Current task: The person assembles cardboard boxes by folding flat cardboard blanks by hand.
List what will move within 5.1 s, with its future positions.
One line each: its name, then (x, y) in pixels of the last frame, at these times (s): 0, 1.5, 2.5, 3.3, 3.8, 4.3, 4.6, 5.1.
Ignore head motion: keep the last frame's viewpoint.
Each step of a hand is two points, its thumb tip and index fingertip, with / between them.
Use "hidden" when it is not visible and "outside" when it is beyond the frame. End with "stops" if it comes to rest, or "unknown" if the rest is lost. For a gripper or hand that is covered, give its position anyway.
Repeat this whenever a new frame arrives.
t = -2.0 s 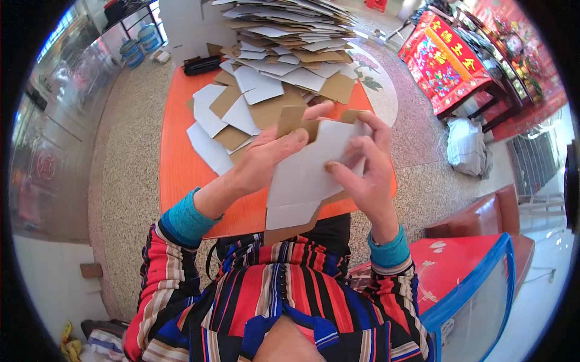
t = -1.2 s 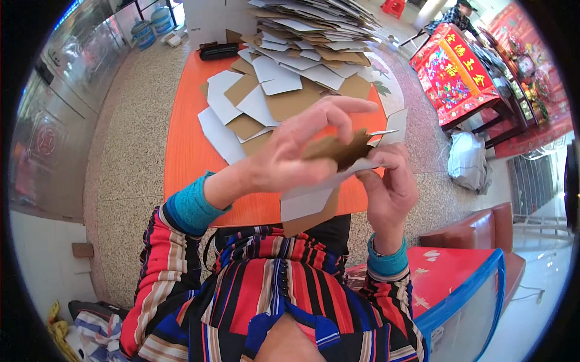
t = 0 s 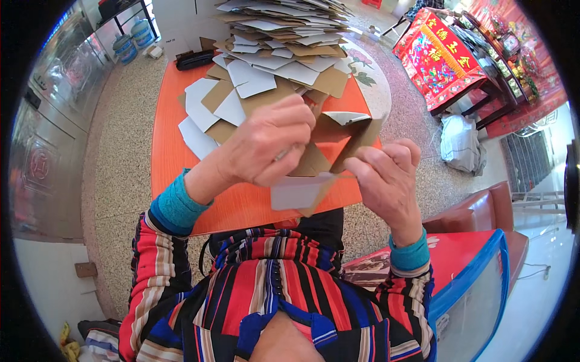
white and brown cardboard box: (328, 156) (363, 130) (360, 148) (347, 155) (342, 151) (345, 151) (347, 148) (353, 142)
left hand: (299, 151)/(299, 148) (323, 160)/(339, 156) (344, 112)/(375, 94) (338, 112)/(352, 99) (324, 107)/(332, 86) (324, 114)/(337, 89) (323, 111)/(334, 84) (328, 120)/(337, 99)
right hand: (357, 170)/(351, 162) (375, 131)/(385, 115) (385, 150)/(384, 135) (386, 151)/(379, 150) (386, 125)/(376, 115) (381, 160)/(383, 139) (379, 149)/(378, 133) (391, 137)/(387, 124)

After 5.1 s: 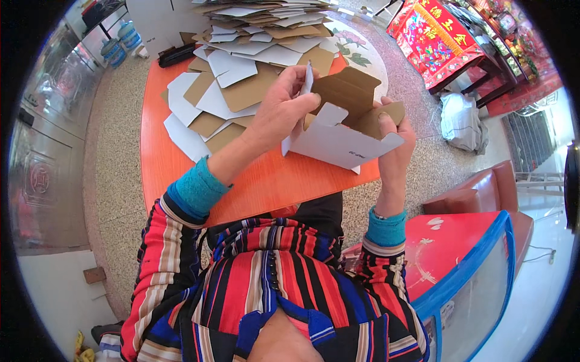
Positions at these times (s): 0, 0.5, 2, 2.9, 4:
white and brown cardboard box: (341, 122) (337, 92) (330, 130) stops
left hand: (311, 101)/(319, 77) (299, 63)/(295, 36) (307, 124)/(305, 97) (305, 108)/(306, 106) (299, 120)/(302, 84)
right hand: (382, 115)/(378, 101) (389, 80)/(378, 64) (364, 126)/(369, 97) (344, 137)/(349, 97) (364, 133)/(362, 111)

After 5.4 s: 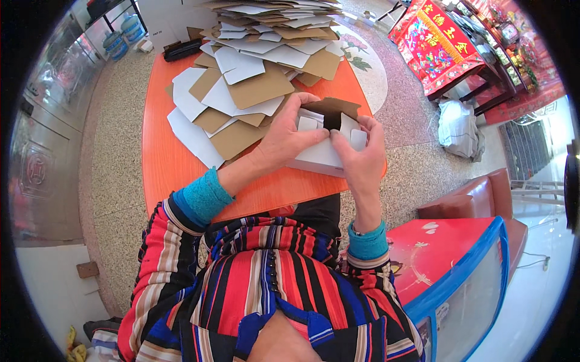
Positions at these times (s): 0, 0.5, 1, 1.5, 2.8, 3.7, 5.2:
white and brown cardboard box: (326, 138) (327, 141) (330, 144) (321, 145) (315, 151) (314, 148) (327, 150)
left hand: (319, 129)/(318, 99) (312, 123)/(312, 112) (307, 125)/(300, 119) (316, 122)/(319, 98) (311, 130)/(328, 104) (307, 126)/(325, 98) (310, 141)/(301, 90)
right hand: (343, 135)/(358, 119) (362, 125)/(374, 113) (325, 148)/(375, 117) (319, 168)/(353, 111) (314, 171)/(336, 112) (314, 169)/(345, 110) (356, 130)/(360, 119)

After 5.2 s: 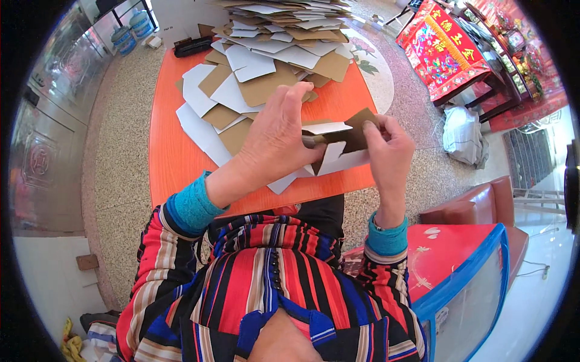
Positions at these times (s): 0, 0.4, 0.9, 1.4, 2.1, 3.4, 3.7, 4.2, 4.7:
left hand: (318, 140)/(311, 90) (318, 133)/(321, 91) (311, 139)/(324, 89) (309, 129)/(305, 89) (308, 123)/(299, 104) (318, 130)/(329, 115) (325, 133)/(328, 114) (325, 137)/(329, 116) (328, 166)/(339, 120)
right hand: (363, 132)/(367, 120) (375, 131)/(380, 122) (374, 132)/(378, 113) (359, 127)/(362, 112) (359, 131)/(360, 120) (346, 141)/(345, 125) (342, 149)/(340, 125) (343, 148)/(345, 118) (354, 142)/(352, 117)

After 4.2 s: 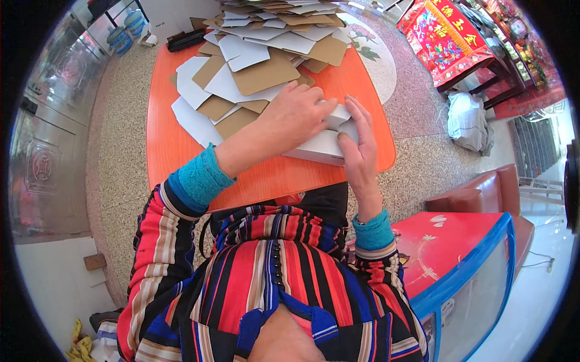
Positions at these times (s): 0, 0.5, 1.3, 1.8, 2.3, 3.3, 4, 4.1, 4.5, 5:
white and brown cardboard box: (324, 140) (332, 138) (340, 111) (306, 103) (341, 127) (341, 135) (425, 150) (435, 154) (395, 155) hidden
left hand: (325, 125)/(329, 103) (329, 154)/(338, 106) (328, 114)/(321, 79) (263, 95)/(288, 94) (284, 95)/(307, 102) (292, 106)/(308, 111) (303, 153)/(321, 145) (300, 163)/(318, 154) (304, 172)/(321, 159) (301, 169)/(306, 168)
right hand: (344, 136)/(345, 105) (355, 129)/(353, 104) (435, 148)/(439, 123) (365, 128)/(377, 96) (340, 165)/(333, 139) (329, 164)/(332, 134) (417, 174)/(424, 157) (424, 171)/(432, 163) (393, 149)/(386, 145) (381, 65)/(376, 60)

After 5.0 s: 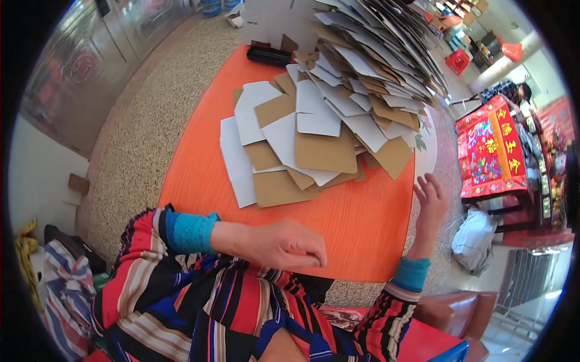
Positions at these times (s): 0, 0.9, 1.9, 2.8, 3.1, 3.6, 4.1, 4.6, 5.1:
left hand: (313, 263)/(318, 266) (261, 142)/(268, 142) unknown
right hand: (430, 183)/(428, 174) (375, 176)/(378, 158) (387, 164)/(390, 144) (415, 127)/(416, 111) (430, 99)/(432, 85) (450, 52)/(449, 44) (418, 34)/(416, 32) (405, 39)/(404, 38) (401, 37)/(400, 31)

